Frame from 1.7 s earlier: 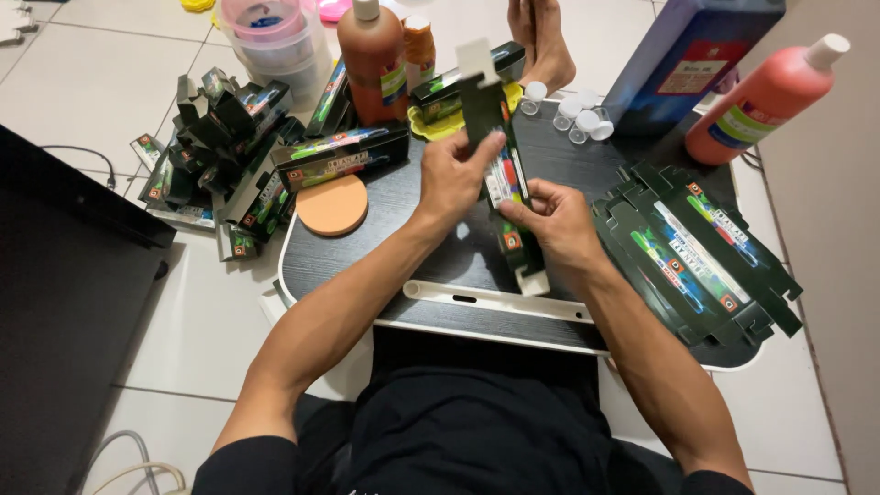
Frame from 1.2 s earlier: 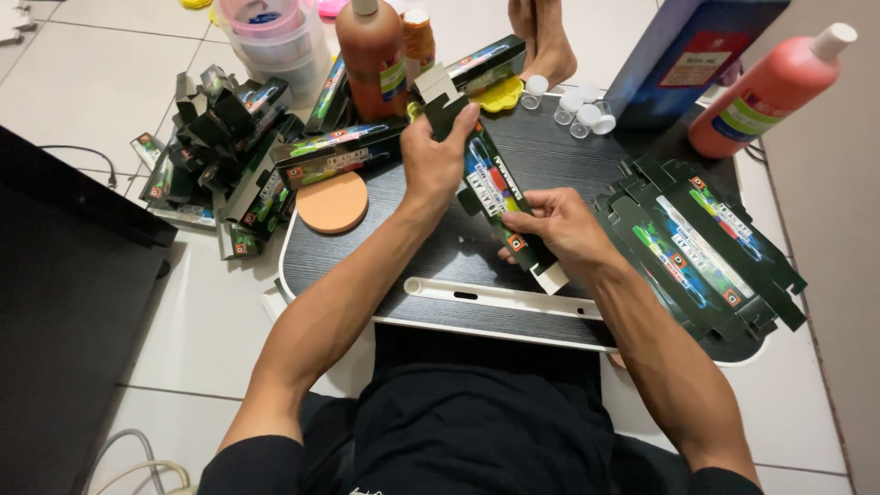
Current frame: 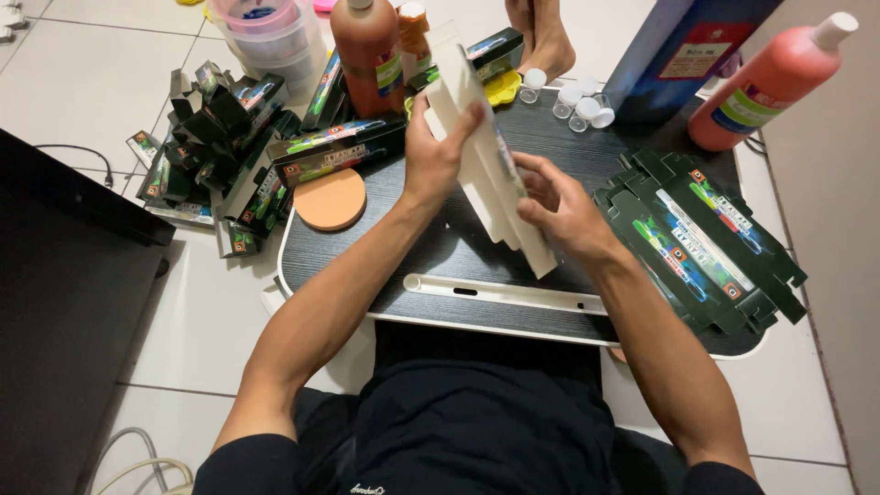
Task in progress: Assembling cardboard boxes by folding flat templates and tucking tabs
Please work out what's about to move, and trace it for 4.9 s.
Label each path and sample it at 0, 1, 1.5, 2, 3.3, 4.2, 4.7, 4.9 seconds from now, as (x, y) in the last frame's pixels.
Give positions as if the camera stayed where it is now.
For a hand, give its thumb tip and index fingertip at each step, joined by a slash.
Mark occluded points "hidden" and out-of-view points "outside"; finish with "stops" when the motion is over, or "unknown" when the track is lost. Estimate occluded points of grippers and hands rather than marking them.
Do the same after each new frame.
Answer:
flat cardboard box template, printed dark green with white inside: (488, 162) (526, 182) (525, 184) (528, 199) (521, 221) (525, 246) (523, 251) (522, 255)
left hand: (478, 107)/(455, 91) (485, 124)/(479, 92) (480, 108)/(478, 112) (474, 138)/(469, 148) (470, 137)/(481, 122) (491, 171)/(499, 155) (494, 195)/(493, 192) (495, 197)/(495, 192)
right hand: (521, 207)/(504, 159) (531, 178)/(543, 168) (532, 179)/(548, 168) (547, 160)/(540, 159) (530, 183)/(542, 181) (523, 192)/(539, 188) (517, 203)/(531, 198) (518, 205)/(533, 202)

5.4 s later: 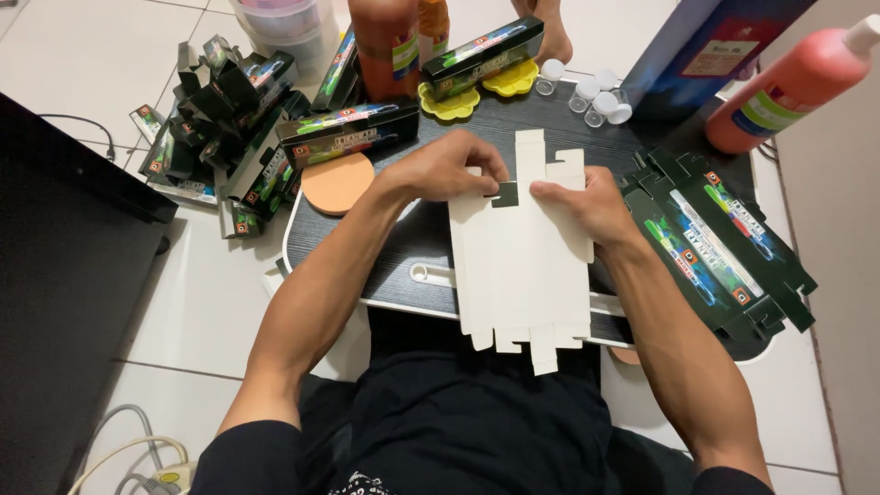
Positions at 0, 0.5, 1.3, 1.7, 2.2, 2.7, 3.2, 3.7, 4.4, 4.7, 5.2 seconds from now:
flat cardboard box template, printed dark green with white inside: (523, 257) (519, 253) (510, 248) (499, 241) (499, 246) (509, 250) (503, 255) (495, 262) (505, 248) stops
left hand: (497, 189)/(506, 182) (489, 180)/(502, 169) (500, 179)/(510, 160) (494, 155)/(512, 131) (516, 169)/(521, 139) (543, 222)/(523, 180) (519, 181)/(505, 180) (518, 184)/(503, 186) (542, 202)/(529, 161) (540, 210)/(533, 175) (539, 164)/(532, 163)
right hand: (526, 187)/(542, 195) (525, 181)/(543, 190) (526, 178)/(540, 186) (523, 178)/(535, 176) (530, 169)/(535, 172) (547, 164)/(544, 169) (525, 178)/(535, 182) (521, 188)/(530, 188) (534, 172)/(540, 176) (538, 166)/(541, 164) (541, 159)/(537, 176)

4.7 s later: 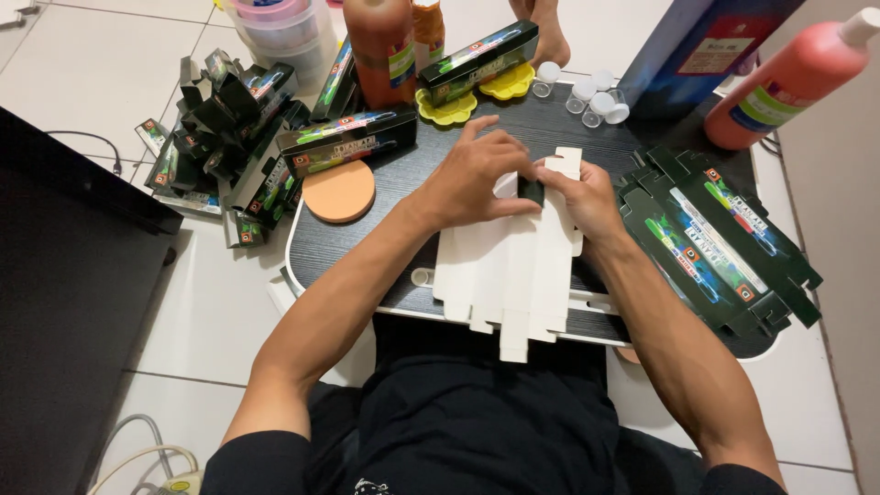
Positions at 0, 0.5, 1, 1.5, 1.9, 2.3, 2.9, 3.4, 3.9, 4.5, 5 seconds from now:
flat cardboard box template, printed dark green with white inside: (506, 247) (504, 252) (503, 267) (501, 269) (499, 272) (497, 277) (496, 274) (497, 260) (492, 253) (494, 256) (491, 244)
left hand: (540, 212)/(532, 178) (537, 167)/(531, 166) (520, 159)/(519, 155) (519, 161)/(515, 156) (511, 172)/(504, 171) (516, 172)/(508, 173) (522, 178)/(514, 166) (511, 141)/(508, 141) (517, 161)/(530, 140) (510, 154)/(528, 144) (518, 158)/(524, 152)
right hand: (538, 169)/(541, 167) (540, 161)/(537, 178) (517, 181)/(526, 195) (517, 186)/(523, 194) (512, 191)/(517, 196) (508, 197)/(516, 205) (511, 192)/(525, 203) (511, 182)/(521, 188) (525, 180)/(532, 164) stops

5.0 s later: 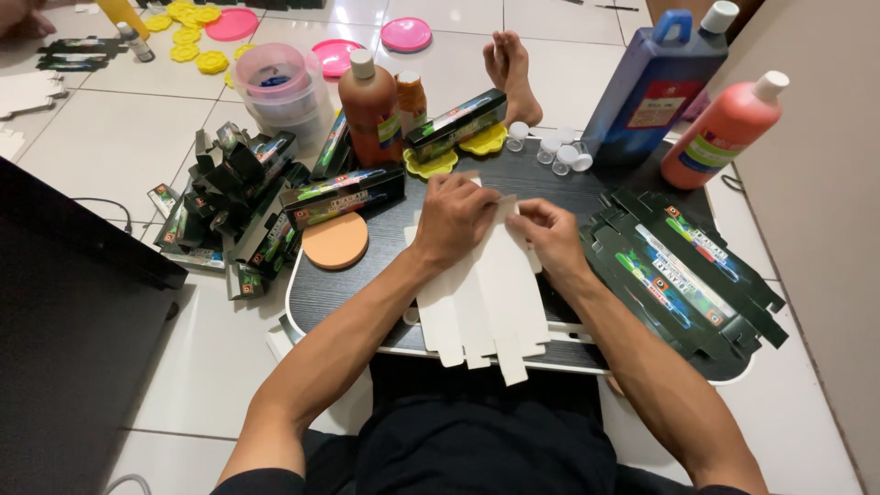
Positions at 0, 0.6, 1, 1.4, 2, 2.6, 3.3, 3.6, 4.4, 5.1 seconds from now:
flat cardboard box template, printed dark green with white inside: (477, 282) (479, 286) (483, 289) (484, 294) (484, 299) (503, 234) (503, 209) (541, 192) (508, 268) (483, 295)
left hand: (495, 203)/(500, 199) (499, 208)/(493, 203) (492, 207)/(485, 213) (496, 213)/(490, 218) (500, 215)/(491, 223) (487, 178)/(460, 133) (463, 172)/(457, 153) (471, 187)/(461, 162) (465, 196)/(481, 179) (478, 209)/(471, 203)
right hand: (506, 219)/(509, 208) (503, 223)/(503, 215) (512, 216)/(506, 215) (505, 214)/(504, 212) (505, 213)/(505, 216) (571, 177)/(568, 188) (554, 186)/(573, 162) (626, 172)/(632, 161) (598, 169)/(526, 203) (498, 242)/(495, 236)

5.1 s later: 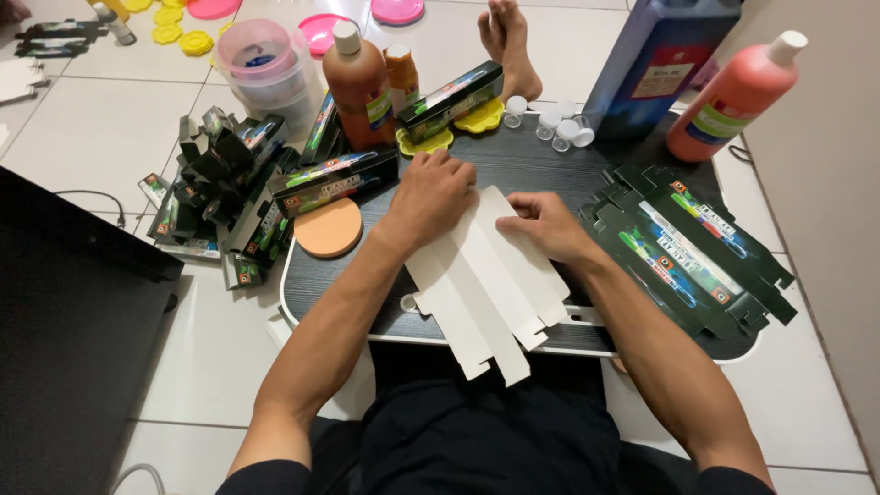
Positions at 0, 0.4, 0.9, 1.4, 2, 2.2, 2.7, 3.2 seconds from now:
flat cardboard box template, printed dark green with white inside: (481, 279) (487, 276) (486, 280) (485, 285) (483, 299) (486, 299) (482, 296) (485, 288)
left hand: (474, 190)/(467, 184) (504, 200)/(491, 196) (496, 195)/(486, 190) (492, 198)/(481, 197) (491, 211)/(477, 209) (492, 210)/(480, 209) (494, 204)/(483, 206) (501, 196)/(494, 186)
right hand: (496, 225)/(492, 218) (506, 201)/(506, 207) (511, 197)/(512, 210) (506, 196)/(509, 206) (493, 202)/(494, 204) (494, 201)/(497, 204) (500, 197)/(503, 204) (507, 190)/(508, 201)

